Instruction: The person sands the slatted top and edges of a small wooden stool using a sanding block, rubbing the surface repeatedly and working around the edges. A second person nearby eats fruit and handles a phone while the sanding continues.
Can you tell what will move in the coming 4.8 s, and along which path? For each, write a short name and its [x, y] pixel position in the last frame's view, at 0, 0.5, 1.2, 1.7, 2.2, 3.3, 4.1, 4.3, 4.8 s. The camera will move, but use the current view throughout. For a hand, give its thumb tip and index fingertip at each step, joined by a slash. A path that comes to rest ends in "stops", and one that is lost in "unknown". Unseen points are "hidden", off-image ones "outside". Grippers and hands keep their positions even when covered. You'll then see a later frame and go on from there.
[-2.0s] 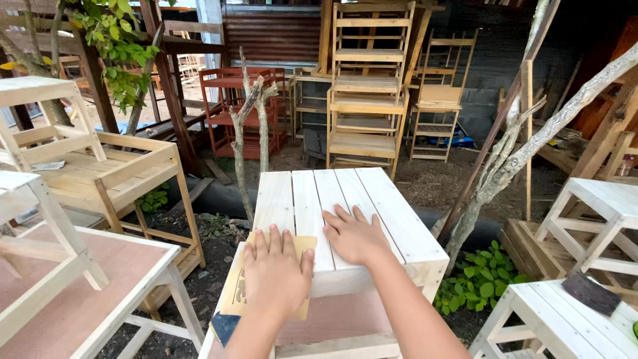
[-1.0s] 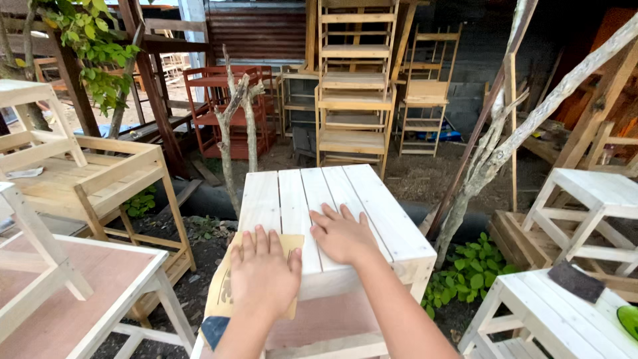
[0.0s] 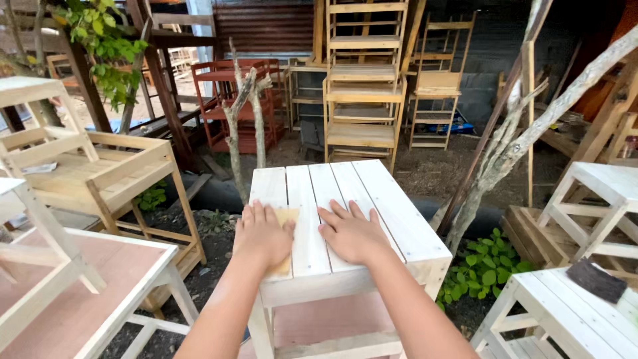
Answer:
tan sandpaper sheet: [273, 239] [272, 228] [278, 227] [284, 238] [278, 276] [274, 217] [273, 246] [272, 250] [271, 265]
left hand: [291, 222]/[266, 205] [290, 208]/[266, 192] [298, 208]/[280, 190] [300, 219]/[279, 201] [302, 257]/[277, 232] [290, 208]/[262, 195] [286, 239]/[255, 218] [288, 238]/[257, 221] [286, 250]/[258, 229]
right hand: [323, 226]/[321, 208] [325, 230]/[325, 210] [324, 230]/[324, 211] [326, 230]/[324, 212] [324, 228]/[337, 206] [324, 230]/[332, 209] [318, 226]/[326, 210] stops

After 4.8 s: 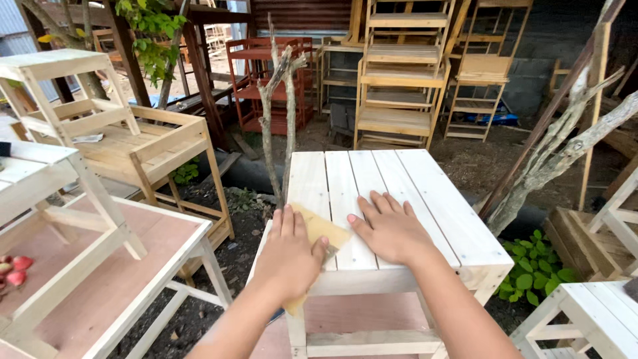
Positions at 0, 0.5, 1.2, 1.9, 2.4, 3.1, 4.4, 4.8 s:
tan sandpaper sheet: [305, 249] [309, 208] [308, 214] [312, 246] [317, 202] [317, 207] [327, 208] [308, 252]
left hand: [321, 236]/[293, 212] [318, 198]/[291, 183] [321, 207]/[297, 186] [343, 240]/[325, 209] [346, 195]/[331, 174] [347, 202]/[333, 181] [366, 203]/[353, 182] [337, 244]/[324, 216]
right hand: [354, 218]/[363, 198] [354, 217]/[363, 196] [353, 219]/[362, 197] [358, 208]/[371, 194] [357, 206]/[374, 192] [362, 209]/[372, 198] [375, 195]/[380, 189] [353, 213]/[352, 201]

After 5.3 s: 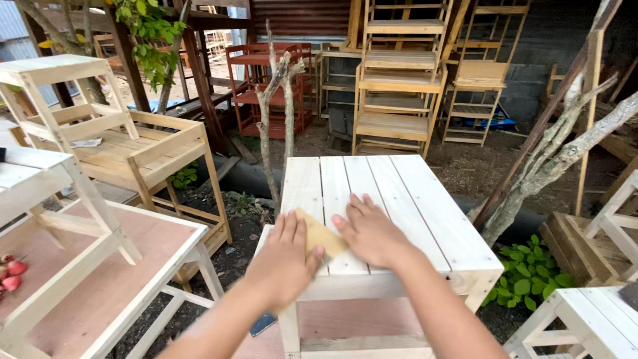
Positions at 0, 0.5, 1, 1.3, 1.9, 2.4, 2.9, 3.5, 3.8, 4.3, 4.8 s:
tan sandpaper sheet: [307, 244] [307, 206] [305, 196] [301, 238] [303, 205] [303, 191] [304, 247] [300, 245] [306, 242] [303, 214] [305, 215]
left hand: [320, 244]/[298, 218] [322, 202]/[299, 184] [320, 184]/[297, 170] [314, 229]/[289, 207] [313, 198]/[287, 182] [312, 176]/[288, 163] [321, 237]/[300, 212] [338, 237]/[324, 214] [338, 241]/[323, 215] [332, 205]/[319, 186] [337, 210]/[331, 191]
right hand: [335, 216]/[348, 203] [327, 213]/[346, 198] [326, 214]/[346, 198] [325, 216]/[342, 199] [325, 216]/[340, 200] [326, 217]/[341, 200] [342, 195]/[360, 185] [348, 199]/[358, 190] [358, 211]/[357, 199] [359, 216]/[367, 201] [358, 215]/[366, 202]

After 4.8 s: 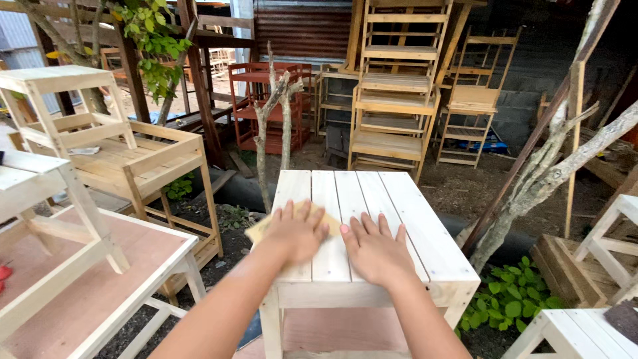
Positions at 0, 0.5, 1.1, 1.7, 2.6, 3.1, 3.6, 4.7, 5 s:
tan sandpaper sheet: [294, 227] [292, 263] [296, 258] [295, 225] [293, 216] [293, 231] [299, 213] [300, 235] [298, 284]
left hand: [326, 223]/[321, 205] [324, 255]/[318, 229] [310, 256]/[290, 229] [310, 222]/[288, 202] [306, 209]/[282, 191] [300, 228]/[276, 211] [313, 211]/[296, 191] [335, 234]/[324, 211] [330, 288]/[319, 254]

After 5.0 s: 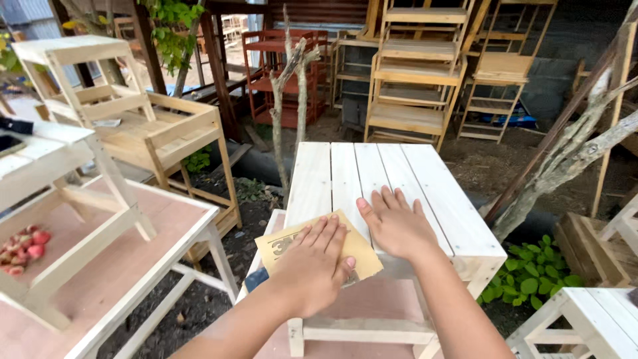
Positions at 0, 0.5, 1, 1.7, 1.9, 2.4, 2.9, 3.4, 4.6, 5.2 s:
tan sandpaper sheet: [318, 253] [322, 186] [311, 244] [308, 232] [308, 239] [318, 183] [319, 204] [313, 187] [314, 230] [300, 232]
left hand: [350, 258]/[339, 225] [350, 183]/[335, 164] [340, 243]/[329, 215] [336, 236]/[326, 208] [331, 238]/[324, 210] [331, 181]/[313, 162] [332, 197]/[310, 178] [326, 180]/[302, 168] [324, 233]/[305, 205] [340, 232]/[328, 203]
right hand: [360, 204]/[376, 191] [359, 205]/[372, 194] [357, 203]/[373, 192] [358, 203]/[373, 189] [358, 204]/[372, 191] [359, 205]/[371, 193] [357, 207]/[371, 196] [356, 206]/[369, 194] [369, 197]/[380, 185] [411, 173]/[401, 173]

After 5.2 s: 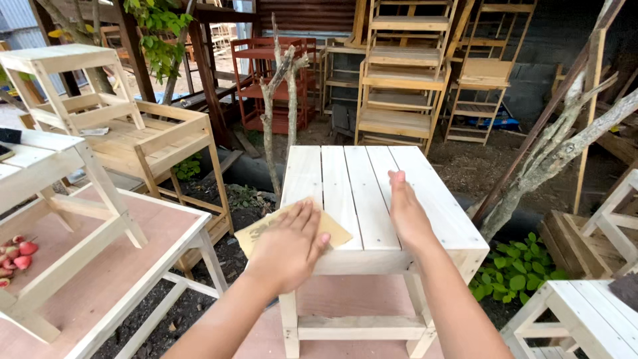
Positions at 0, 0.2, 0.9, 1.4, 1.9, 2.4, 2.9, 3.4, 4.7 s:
tan sandpaper sheet: [293, 234] [332, 226] [339, 222] [348, 227] [320, 198] [336, 221] [372, 240] [382, 223] [376, 225]
left hand: [332, 233]/[319, 205] [372, 232]/[355, 210] [374, 223]/[356, 196] [382, 225]/[361, 198] [348, 189]/[334, 172] [365, 221]/[355, 198] [403, 240]/[388, 210] [414, 225]/[397, 197] [317, 200]/[307, 184]
right hand: [399, 174]/[389, 175] [400, 174]/[391, 175] [393, 199]/[396, 189] [397, 198]/[398, 189] [412, 198]/[412, 189] [460, 174]/[441, 174] [449, 176]/[429, 176] [452, 177]/[438, 179] [351, 234]/[357, 206]

